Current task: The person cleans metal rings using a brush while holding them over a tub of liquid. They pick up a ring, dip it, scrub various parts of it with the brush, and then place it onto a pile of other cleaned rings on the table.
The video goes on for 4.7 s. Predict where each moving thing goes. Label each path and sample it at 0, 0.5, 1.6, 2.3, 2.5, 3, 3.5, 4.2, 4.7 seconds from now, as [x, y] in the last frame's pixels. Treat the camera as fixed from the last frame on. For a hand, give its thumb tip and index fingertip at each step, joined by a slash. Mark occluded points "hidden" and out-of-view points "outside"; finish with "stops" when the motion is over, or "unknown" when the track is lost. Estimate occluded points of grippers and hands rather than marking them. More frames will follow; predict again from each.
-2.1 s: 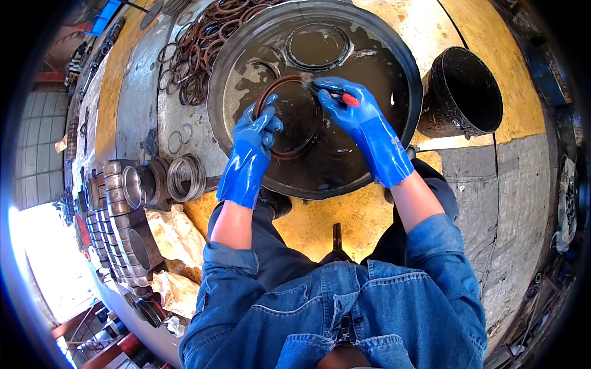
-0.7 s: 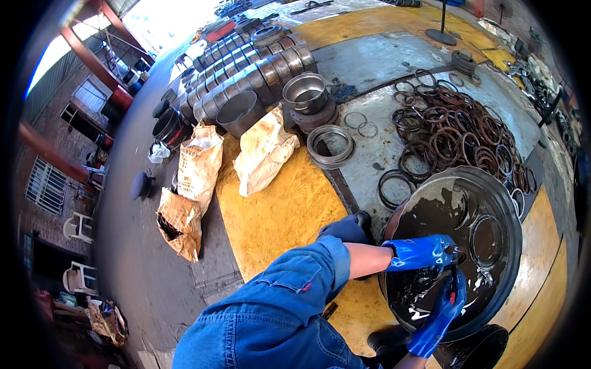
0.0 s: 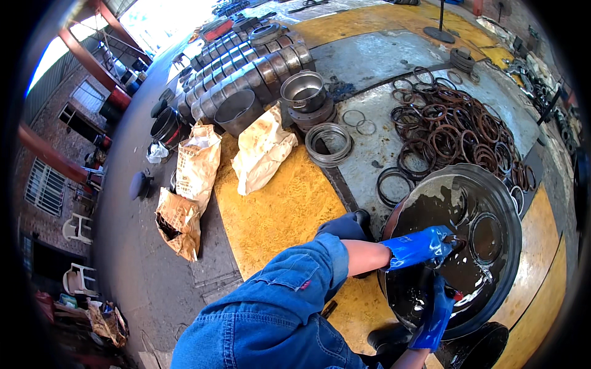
brush with red-tipped black handle: [448, 292] [464, 286] [433, 282] [442, 288] [432, 281] [452, 274] [437, 279] [444, 276] [450, 277]
reddish-brown metal ring: [449, 251] [441, 257] [442, 247] [440, 257] [430, 266] [427, 248] [442, 245] [443, 257] [441, 256]
left hand: [452, 249]/[453, 246] [444, 243]/[446, 241] [444, 235]/[448, 229] [440, 241]/[454, 222] [428, 263]/[442, 256] [440, 234]/[441, 231] [445, 236]/[450, 229] [445, 252]/[450, 245] [444, 250]/[448, 243]
right hand: [437, 280]/[438, 275] [464, 274]/[467, 268] [440, 279]/[434, 275] [442, 283]/[445, 280] [436, 279]/[440, 273] [450, 272]/[460, 265] [446, 274]/[438, 275] [441, 272]/[439, 271] [449, 272]/[450, 270]

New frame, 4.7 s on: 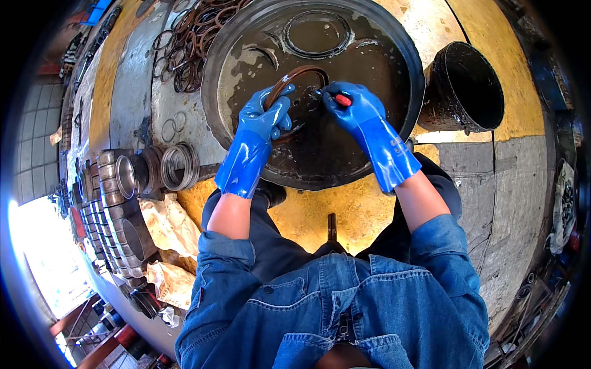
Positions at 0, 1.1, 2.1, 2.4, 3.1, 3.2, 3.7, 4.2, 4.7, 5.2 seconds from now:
brush with red-tipped black handle: [332, 97] [309, 133] [319, 100] [342, 93] [327, 137] [327, 132] [332, 94] [313, 123] [356, 90] [353, 88]
reddish-brown metal ring: [295, 103] [287, 140] [296, 136] [302, 118] [299, 119] [299, 120] [300, 118] [273, 89] [285, 108] [292, 101]
left hand: [286, 100]/[286, 89] [280, 110]/[286, 110] [288, 121]/[287, 109] [279, 112]/[282, 104] [273, 103]/[286, 104] [272, 102]/[285, 104] [271, 97]/[286, 99] [242, 83]/[257, 80] [250, 94]/[269, 95] [261, 92]/[282, 99]
right hand: [324, 98]/[325, 94] [307, 134]/[311, 136] [307, 101]/[305, 95] [337, 90]/[337, 92] [315, 143]/[321, 143] [323, 136]/[330, 137] [318, 93]/[316, 95] [303, 122]/[303, 122] [351, 93]/[346, 97] [349, 81]/[343, 84]

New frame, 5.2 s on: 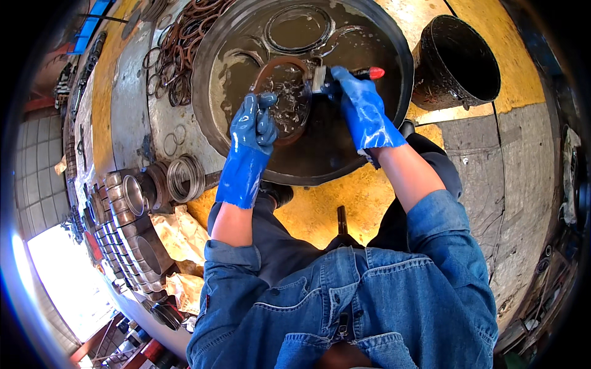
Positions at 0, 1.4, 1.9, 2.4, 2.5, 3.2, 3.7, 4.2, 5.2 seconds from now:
brush with red-tipped black handle: [342, 77] [322, 102] [318, 91] [312, 114] [319, 104] [333, 93] [344, 83] [320, 93] [340, 77]
reddish-brown metal ring: [282, 100] [284, 102] [282, 102] [278, 96] [266, 90] [279, 95] [272, 109] [276, 97] [282, 103]
left hand: [249, 96]/[272, 99] [261, 98]/[280, 103] [259, 99]/[277, 104] [258, 99]/[270, 99] [249, 98]/[260, 95] [254, 95]/[236, 79] [258, 94]/[256, 94] [268, 93]/[269, 89] [274, 102]/[273, 98]
right hand: [336, 71]/[332, 75] [312, 108]/[317, 108] [313, 90]/[306, 79] [306, 111]/[300, 115] [310, 101]/[307, 108] [323, 102]/[325, 94] [332, 89]/[334, 84] [311, 98]/[312, 96] [324, 78]/[325, 79]

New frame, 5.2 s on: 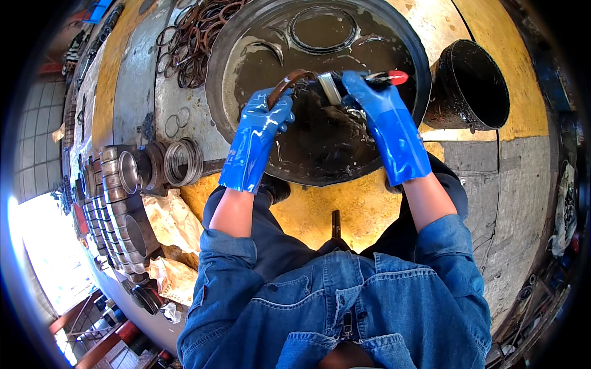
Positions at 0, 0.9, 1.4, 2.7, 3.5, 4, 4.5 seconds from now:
brush with red-tipped black handle: [358, 83] [349, 106] [338, 96] [372, 80] [398, 79] [394, 79] [386, 85]
reddish-brown metal ring: [297, 100] [285, 89] [297, 91] [302, 87] [314, 74] hidden hidden
left hand: [289, 97]/[288, 94] [258, 90]/[264, 79] [282, 90]/[283, 80] [259, 86]/[274, 73] [278, 84]/[285, 89] [264, 55]/[270, 54] [275, 83]/[268, 84]
right hand: [343, 81]/[343, 83] [344, 97]/[342, 101] [326, 101]/[328, 96] [363, 76]/[357, 73] [385, 69]/[380, 69] [383, 69]/[378, 70] [373, 75]/[369, 84]

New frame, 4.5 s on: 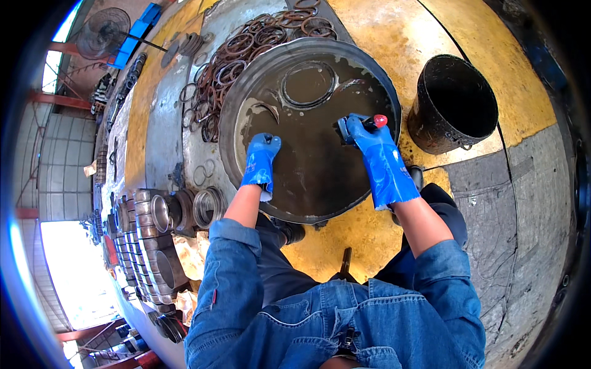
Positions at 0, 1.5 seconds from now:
brush with red-tipped black handle: [361, 126] [332, 134]
left hand: [277, 138]/[272, 139] [265, 158]/[268, 154]
right hand: [348, 120]/[346, 129] [323, 130]/[322, 138]

